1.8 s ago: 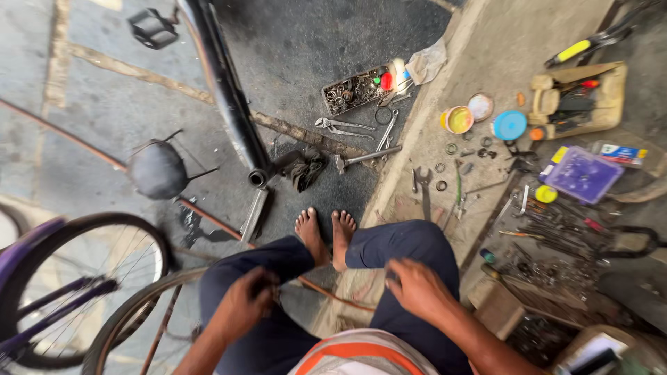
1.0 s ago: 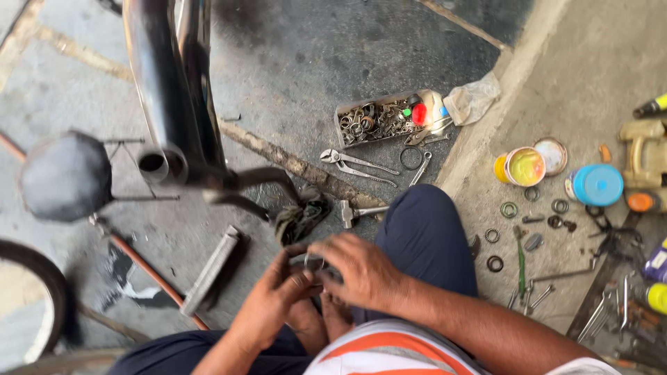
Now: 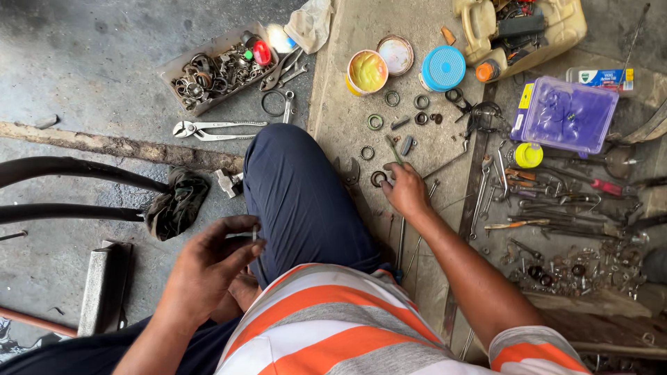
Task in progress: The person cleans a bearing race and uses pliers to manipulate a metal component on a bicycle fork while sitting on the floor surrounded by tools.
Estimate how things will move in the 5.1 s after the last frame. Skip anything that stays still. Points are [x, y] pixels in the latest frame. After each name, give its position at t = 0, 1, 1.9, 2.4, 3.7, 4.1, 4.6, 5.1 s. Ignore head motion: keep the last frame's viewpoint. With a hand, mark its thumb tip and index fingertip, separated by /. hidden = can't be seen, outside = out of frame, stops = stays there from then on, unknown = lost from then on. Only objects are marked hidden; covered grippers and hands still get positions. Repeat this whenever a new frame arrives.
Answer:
thin ball bearing cage ring: [255, 233] [259, 215] [262, 193] [264, 204] [263, 210] [264, 212] stops
dark metal bearing race cup: [378, 179] [281, 187] [271, 188] [270, 201] [270, 205] [273, 206] [277, 208] [280, 207]
left hand: [256, 249]/[256, 225] [272, 227]/[266, 200] [251, 211]/[257, 189] [252, 213]/[258, 208] [251, 226]/[256, 217] [248, 225]/[259, 218] [250, 223]/[264, 218] [252, 223]/[266, 221]
right hand: [380, 183]/[386, 165] [285, 205]/[266, 174] [277, 197]/[275, 185] [274, 204]/[261, 185] [274, 221]/[261, 188] [278, 220]/[262, 192] [278, 218]/[263, 193] [282, 212]/[263, 194]

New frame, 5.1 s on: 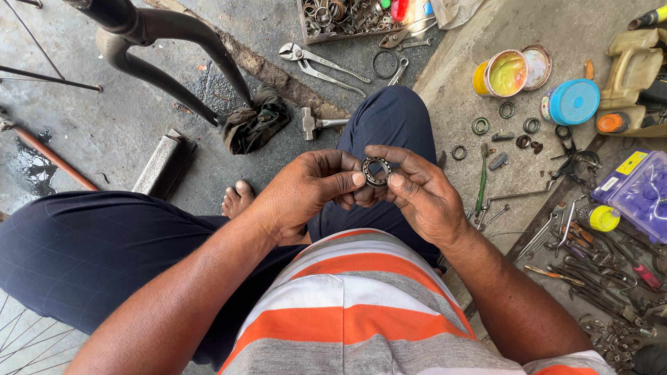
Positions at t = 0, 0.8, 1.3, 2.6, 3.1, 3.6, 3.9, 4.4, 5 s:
thin ball bearing cage ring: [376, 172] [377, 176] [397, 195] [363, 194] [366, 190] [366, 186] [375, 186] [380, 197] [379, 191]
dark metal bearing race cup: [376, 172] [373, 176] [392, 194] [430, 207] [430, 207] [430, 207] hidden hidden hidden
left hand: [362, 176]/[367, 180] [362, 181]/[366, 179] [380, 192]/[381, 197] [369, 205]/[368, 197] [367, 195]/[369, 193] [364, 187]/[370, 185] [370, 191]/[368, 189] [378, 211]/[382, 182] [374, 204]/[384, 177]
right hand: [395, 177]/[371, 152] [380, 199]/[378, 158] [399, 208]/[410, 179] [443, 170]/[447, 164] [433, 159]/[436, 158] [445, 155]/[447, 156] [399, 181]/[395, 180] [398, 186]/[394, 184] [391, 186]/[395, 182]

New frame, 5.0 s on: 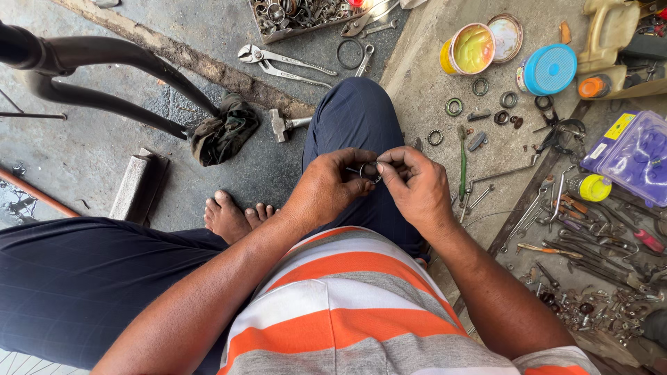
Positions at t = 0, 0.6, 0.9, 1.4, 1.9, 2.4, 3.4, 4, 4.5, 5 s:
left hand: [365, 186]/[373, 158] [366, 181]/[372, 161] [365, 175]/[371, 158] [367, 178]/[371, 158] [367, 176]/[370, 157] [369, 178]/[371, 160] [361, 169]/[368, 157] [362, 159]/[366, 150] [358, 154]/[369, 149] [354, 154]/[367, 145]
right hand: [382, 167]/[385, 163] [379, 168]/[382, 163] [382, 163]/[382, 164] [380, 166]/[380, 163] [379, 167]/[377, 162] [376, 166]/[382, 167] [384, 163]/[377, 165] [377, 178]/[372, 156] [380, 182]/[378, 151] [376, 183]/[377, 146]

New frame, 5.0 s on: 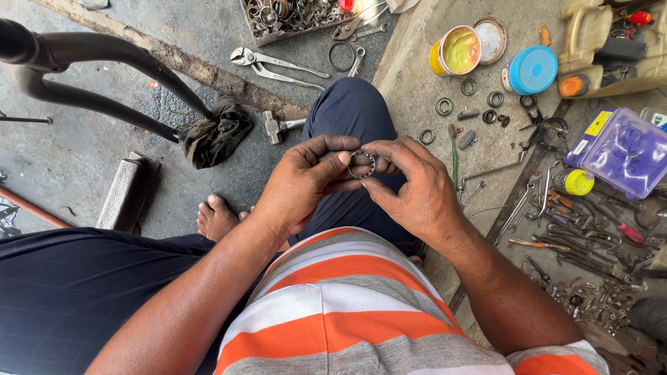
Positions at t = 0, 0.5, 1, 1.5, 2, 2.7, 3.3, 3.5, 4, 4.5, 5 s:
thin ball bearing cage ring: [361, 165] [360, 164] [357, 163] [357, 162] [353, 163] [358, 158] [363, 154] [321, 146] [336, 166] [305, 165] [255, 159]
left hand: [343, 154]/[356, 145] [341, 152]/[356, 143] [339, 154]/[352, 142] [338, 157]/[351, 141] [338, 158]/[346, 143] [360, 193]/[374, 158] [347, 185]/[361, 160] [322, 154]/[322, 138] [333, 166]/[334, 153] [298, 165]/[298, 159] [271, 162]/[269, 160]
right hand: [367, 183]/[367, 146] [366, 184]/[366, 147] [363, 182]/[360, 144] [366, 181]/[360, 144] [364, 180]/[359, 145] [384, 156]/[359, 156] [397, 149]/[364, 150] [414, 153]/[401, 145] [421, 171]/[417, 167] [412, 154]/[416, 143] [470, 107]/[472, 99]

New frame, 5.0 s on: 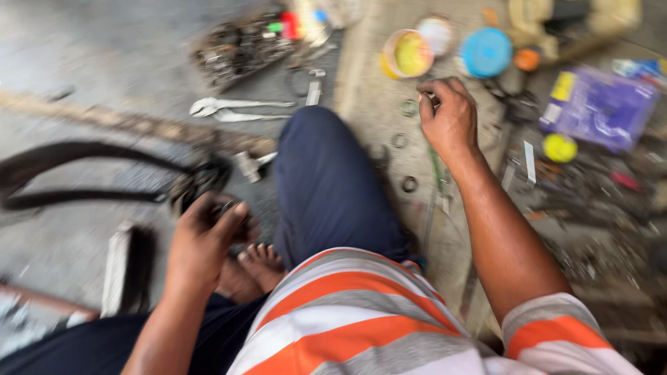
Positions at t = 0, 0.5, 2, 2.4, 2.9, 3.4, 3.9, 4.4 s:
thin ball bearing cage ring: [226, 209] [255, 225] hidden hidden hidden hidden [148, 225] [141, 231]
rusty slip-joint pliers: [285, 53] [285, 53] [285, 53] [285, 53] [280, 37] [274, 18] [224, 194] [214, 223]
left hand: [242, 208]/[240, 206] [244, 219]/[250, 212] [263, 211]/[266, 199] [195, 224]/[204, 221] [183, 238]/[199, 230] [193, 234]/[196, 227] [165, 235]/[151, 233] [140, 234]/[140, 207]
right hand: [424, 99]/[424, 91] [468, 202]/[469, 198] [448, 125]/[448, 119] [291, 72]/[288, 60] [279, 58]/[273, 51] [272, 34]/[261, 11] [235, 218]/[216, 195] [222, 250]/[215, 245]

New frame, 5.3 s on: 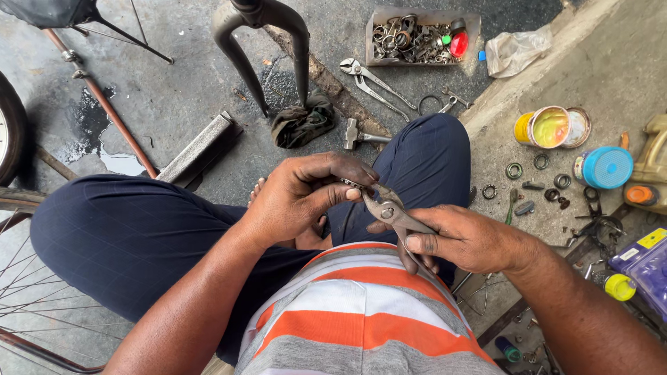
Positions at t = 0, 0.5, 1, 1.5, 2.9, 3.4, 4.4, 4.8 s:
thin ball bearing cage ring: [356, 186] [356, 183] [356, 187] [366, 202] [363, 206] [370, 215] [372, 223] [371, 225]
rusty slip-joint pliers: [397, 219] [394, 218] [391, 218] [392, 229] stops
left hand: [357, 195]/[368, 181] [351, 186]/[361, 171] [350, 204]/[357, 168] [356, 220]/[363, 187] [354, 225]/[362, 183] [359, 234]/[365, 198] [362, 239]/[367, 200] [364, 239]/[366, 205]
right hand: [408, 241]/[377, 228] [402, 241]/[377, 230] [391, 241]/[377, 213] [383, 248]/[368, 225] [380, 241]/[375, 211] [371, 244]/[369, 224] [380, 234]/[379, 204] [374, 236]/[369, 220]

